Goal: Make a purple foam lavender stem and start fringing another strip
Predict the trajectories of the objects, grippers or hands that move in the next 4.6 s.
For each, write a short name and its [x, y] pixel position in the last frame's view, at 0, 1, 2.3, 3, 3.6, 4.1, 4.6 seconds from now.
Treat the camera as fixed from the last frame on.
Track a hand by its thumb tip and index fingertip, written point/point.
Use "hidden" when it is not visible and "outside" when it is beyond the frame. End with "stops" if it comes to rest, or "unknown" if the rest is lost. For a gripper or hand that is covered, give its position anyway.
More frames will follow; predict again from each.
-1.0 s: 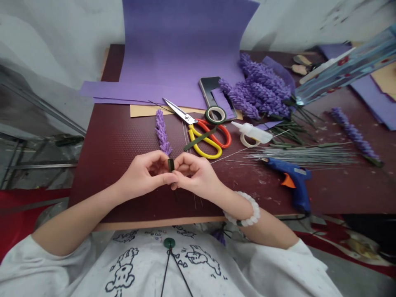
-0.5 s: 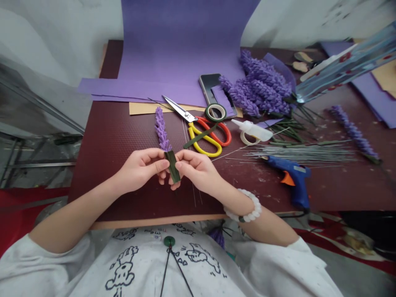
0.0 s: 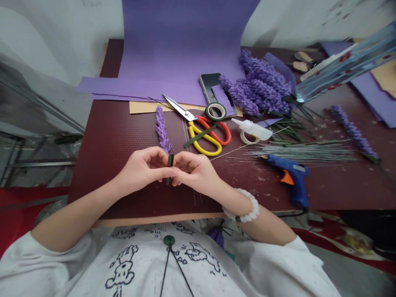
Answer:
dark green leaf strip: [170, 164] [173, 163] [171, 161] [166, 155] [162, 149] [154, 151] [151, 139]
red and yellow scissors: [196, 123] [196, 123] [196, 123] [196, 123] [194, 123] [210, 115] [211, 121]
left hand: [177, 175]/[166, 167] [169, 161]/[167, 162] [164, 162]/[167, 167] [162, 161]/[161, 166] [167, 152]/[161, 152] [158, 150]/[162, 142] [157, 145]/[150, 140]
right hand: [166, 175]/[172, 170] [172, 162]/[177, 165] [174, 163]/[168, 164] [207, 133]/[201, 131] [203, 141]/[209, 136] [203, 140]/[212, 138] [194, 140]/[210, 130]

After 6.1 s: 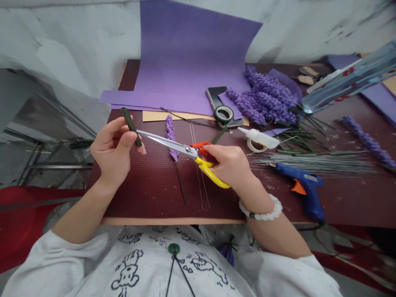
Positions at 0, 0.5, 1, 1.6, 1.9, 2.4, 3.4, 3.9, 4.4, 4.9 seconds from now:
dark green leaf strip: [131, 126] [127, 123] [138, 128] [137, 127] [137, 127] [137, 128] [165, 154] [184, 161] stops
red and yellow scissors: [194, 153] [199, 143] [203, 137] [194, 147] [194, 148] [193, 150] [202, 133] [208, 136] stops
left hand: [136, 135]/[128, 123] [130, 123]/[127, 118] [138, 127]/[139, 126] [137, 127]/[136, 119] [138, 127]/[138, 120] [138, 127]/[139, 122] [173, 151]/[165, 151] [186, 172]/[177, 167] [185, 167]/[179, 170] [186, 168]/[179, 170]
right hand: [199, 158]/[205, 161] [203, 151]/[205, 148] [211, 147]/[211, 138] [200, 155]/[205, 152] [199, 156]/[205, 153] [199, 157]/[203, 155] [207, 141]/[213, 139] [182, 161]/[185, 167] [182, 168]/[183, 164] [184, 167]/[178, 164]

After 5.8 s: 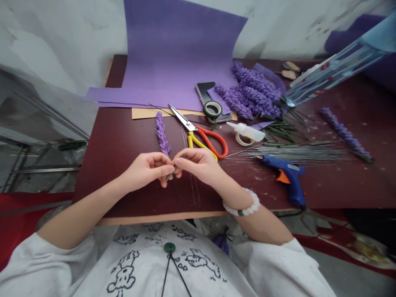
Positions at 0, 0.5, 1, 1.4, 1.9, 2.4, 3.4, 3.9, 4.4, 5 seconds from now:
dark green leaf strip: [173, 168] [174, 158] [175, 164] [174, 158] [171, 166] stops
left hand: [177, 169]/[171, 171] [176, 167]/[167, 169] [172, 168]/[171, 169] [169, 161]/[169, 163] [175, 164]/[168, 174] [174, 163]/[168, 164] [173, 163]/[167, 152] [171, 164]/[167, 156] [168, 161]/[162, 159] [171, 155]/[164, 168]
right hand: [173, 162]/[173, 166] [173, 160]/[176, 163] [171, 163]/[182, 165] [172, 158]/[179, 164] [174, 159]/[178, 166] [173, 160]/[180, 168] [175, 162]/[183, 170] [173, 158]/[177, 167] [170, 159]/[173, 167] [170, 159]/[172, 166]

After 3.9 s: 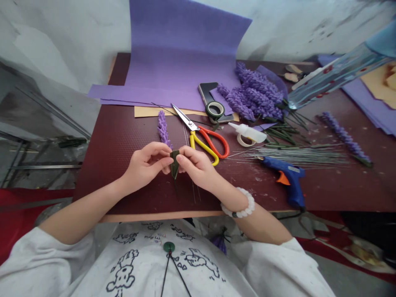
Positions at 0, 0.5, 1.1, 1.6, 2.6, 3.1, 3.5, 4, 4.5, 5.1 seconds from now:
dark green leaf strip: [174, 165] [174, 170] [173, 167] [174, 165] [159, 160] [167, 163] [169, 168] [170, 170] [172, 172] [172, 167]
purple foam lavender stem: [164, 134] [164, 134] [164, 134] [164, 134] [164, 140] [223, 78] [240, 79] [237, 84] [224, 86] [189, 93]
left hand: [173, 162]/[169, 154] [170, 159]/[164, 157] [173, 153]/[166, 166] [172, 162]/[165, 155] [153, 153]/[162, 151] [161, 158]/[168, 155] [163, 163]/[172, 160] [163, 165]/[173, 162] [165, 166]/[173, 162] [167, 161]/[171, 157]
right hand: [176, 157]/[179, 166] [172, 158]/[174, 165] [172, 158]/[173, 164] [172, 156]/[173, 163] [161, 152]/[176, 157] [201, 116]/[200, 127] [201, 125]/[203, 135] [198, 125]/[203, 139] [185, 137]/[189, 143] [169, 148]/[172, 154]

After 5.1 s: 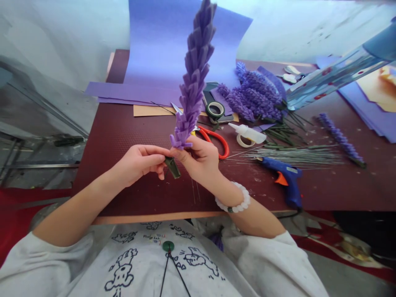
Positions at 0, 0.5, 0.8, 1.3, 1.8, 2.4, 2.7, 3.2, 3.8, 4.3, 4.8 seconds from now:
dark green leaf strip: [173, 167] [175, 164] [173, 158] [172, 159] [174, 158] [172, 156] [171, 162] [171, 164] [169, 156] stops
purple foam lavender stem: [192, 92] [189, 93] [189, 95] [187, 95] [182, 96] [186, 92] [188, 93] [188, 93] [197, 94] [180, 93] [167, 100]
left hand: [168, 161]/[171, 157] [166, 165]/[171, 153] [163, 159]/[168, 157] [163, 161]/[165, 159] [168, 167]/[173, 159] [169, 165]/[175, 164] [165, 160]/[168, 161] [166, 163]/[167, 162] [166, 159]/[164, 158] [171, 160]/[162, 140] [169, 162]/[160, 155]
right hand: [170, 149]/[173, 155] [169, 152]/[169, 155] [169, 152]/[169, 154] [168, 155]/[167, 156] [169, 155]/[166, 154] [167, 150]/[172, 157] [167, 154]/[173, 159] [167, 160]/[169, 159] [173, 154]/[174, 130] [173, 151]/[173, 133] [174, 155]/[168, 138]

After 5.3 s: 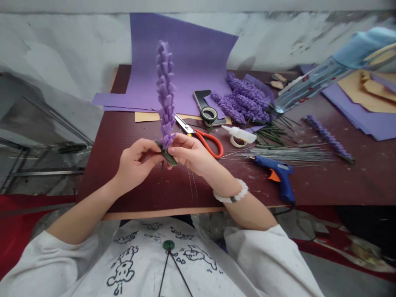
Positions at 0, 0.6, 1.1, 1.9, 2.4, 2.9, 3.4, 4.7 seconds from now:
dark green leaf strip: [168, 156] [171, 161] [168, 154] [167, 154] [161, 147] [157, 155] [163, 165] [167, 170]
purple foam lavender stem: [166, 107] [190, 114] [188, 119] [188, 122] [176, 111] [173, 98] [186, 102] [209, 108]
blue hot glue gun: [280, 172] [280, 172] [280, 172] [280, 172] [280, 172] [276, 170] [276, 165] [226, 160]
left hand: [165, 157]/[159, 153] [169, 167]/[164, 160] [166, 160]/[159, 156] [170, 157]/[168, 159] [163, 152]/[166, 158] [159, 158]/[161, 159] [163, 164]/[166, 167] [165, 168]/[166, 179]
right hand: [168, 153]/[165, 144] [167, 151]/[170, 150] [165, 152]/[166, 153] [175, 147]/[173, 143] [201, 153]/[196, 136] [262, 174]/[287, 179] [238, 173]/[271, 170] [214, 174]/[230, 185]

